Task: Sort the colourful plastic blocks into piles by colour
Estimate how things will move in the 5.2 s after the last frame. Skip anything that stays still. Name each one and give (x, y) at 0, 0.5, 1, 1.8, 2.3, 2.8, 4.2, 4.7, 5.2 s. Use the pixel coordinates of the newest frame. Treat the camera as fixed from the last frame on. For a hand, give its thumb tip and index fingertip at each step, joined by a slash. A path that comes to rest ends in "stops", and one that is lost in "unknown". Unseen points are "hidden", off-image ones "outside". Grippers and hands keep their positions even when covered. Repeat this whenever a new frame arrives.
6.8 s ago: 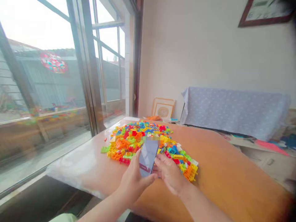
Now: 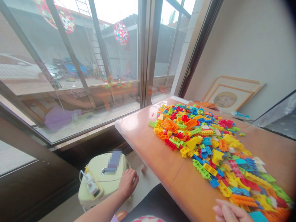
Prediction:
white square block: hidden hidden (259, 161) (259, 161) (259, 161) (263, 158) outside stops
left hand: (137, 175)/(136, 179) (140, 164)/(139, 169) (158, 131)/(156, 125) (250, 169)/(257, 157) (259, 161)/(246, 159) (240, 145)/(241, 138) (227, 135)/(224, 128) (217, 142)/(225, 142) (219, 130)/(224, 130)

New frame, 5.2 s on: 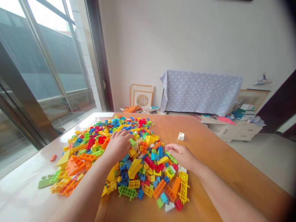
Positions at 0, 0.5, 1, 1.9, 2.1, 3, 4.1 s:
white square block: (182, 168) (181, 166) (186, 144) (184, 142) stops
small white blocks: hidden hidden hidden hidden (164, 167) (164, 164) (178, 165)
left hand: (130, 142)/(135, 138) (147, 156)/(150, 153) (152, 160)/(156, 154) (156, 167)/(158, 163) (154, 166)/(157, 162) (158, 170)/(163, 165) (156, 170)/(161, 164)
right hand: (168, 151)/(165, 148) (178, 169)/(182, 164) (185, 145)/(186, 143) (164, 169)/(166, 167) (166, 169)/(166, 164) (166, 166)/(166, 164) (178, 169)/(174, 164)

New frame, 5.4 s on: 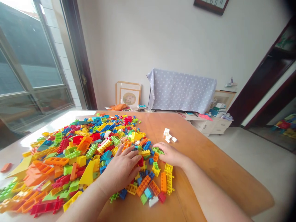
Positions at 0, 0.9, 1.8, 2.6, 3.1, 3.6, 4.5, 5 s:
bunch of lime green blocks: (158, 150) (163, 145) (171, 144) (173, 146) (177, 151) stops
heap of colourful blocks: (88, 160) (88, 160) (88, 160) (88, 160) (88, 160) (89, 161) (83, 160) (73, 162)
left hand: (140, 167)/(144, 160) (140, 166)/(143, 159) (139, 165)/(142, 157) (143, 172)/(144, 158) (139, 166)/(140, 155) (124, 153)/(125, 148) (111, 144)/(113, 137) (129, 170)/(132, 149)
right hand: (162, 156)/(153, 148) (163, 145)/(160, 140) (171, 149)/(170, 145) (175, 151)/(171, 147) (151, 166)/(154, 149) (129, 157)/(134, 145) (117, 141)/(118, 139) (150, 218)/(148, 172)

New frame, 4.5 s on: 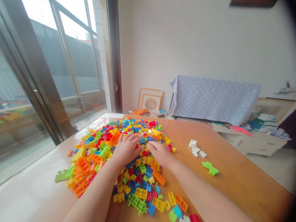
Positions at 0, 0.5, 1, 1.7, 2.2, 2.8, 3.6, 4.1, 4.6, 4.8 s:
white square block: (192, 144) (192, 144) (192, 144) (192, 144) (192, 144) (192, 144) (198, 142) (201, 141) stops
small white blocks: (203, 154) (203, 154) (203, 154) (203, 154) (203, 154) (203, 154) hidden hidden (210, 149) (212, 150)
bunch of lime green blocks: (210, 168) (210, 168) (210, 168) (210, 168) (208, 170) (197, 174) stops
heap of colourful blocks: (119, 157) (113, 158) (113, 157) stops
left hand: (142, 147)/(142, 141) (159, 177)/(160, 156) (144, 159)/(153, 152) (160, 162)/(163, 156) (159, 164)/(160, 159) (158, 164)/(160, 160) (157, 164)/(160, 158) (157, 164)/(159, 158) (159, 163)/(161, 157) (162, 162)/(164, 156)
right hand: (148, 145)/(147, 143) outside/(178, 184) (148, 191)/(155, 160) (203, 155)/(200, 149) (202, 166)/(203, 164) (197, 162)/(195, 159) (195, 143)/(194, 140) (206, 140)/(204, 136) (214, 147)/(212, 146) (212, 148)/(209, 149)

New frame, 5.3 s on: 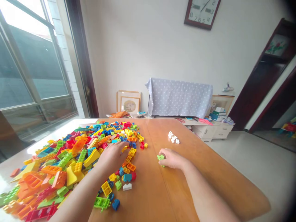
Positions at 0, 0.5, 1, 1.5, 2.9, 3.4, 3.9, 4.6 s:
bunch of lime green blocks: (161, 159) (165, 156) (165, 156) (165, 156) (165, 156) (168, 148) stops
bunch of yellow blocks: hidden hidden hidden (128, 134) (145, 161) (145, 161) (144, 160) (150, 141)
left hand: (128, 150)/(130, 146) (120, 150)/(123, 145) (122, 154)/(125, 152) (122, 155)/(124, 155) (138, 167)/(141, 164) (139, 175)/(143, 167) (133, 162)/(135, 158) (134, 162)/(129, 163)
right hand: (161, 163)/(162, 158) (161, 147)/(159, 145) (141, 140)/(138, 136) (131, 136)/(132, 138) (169, 145)/(169, 145) (167, 150)/(169, 145) (144, 164)/(144, 155) (149, 142)/(152, 142)

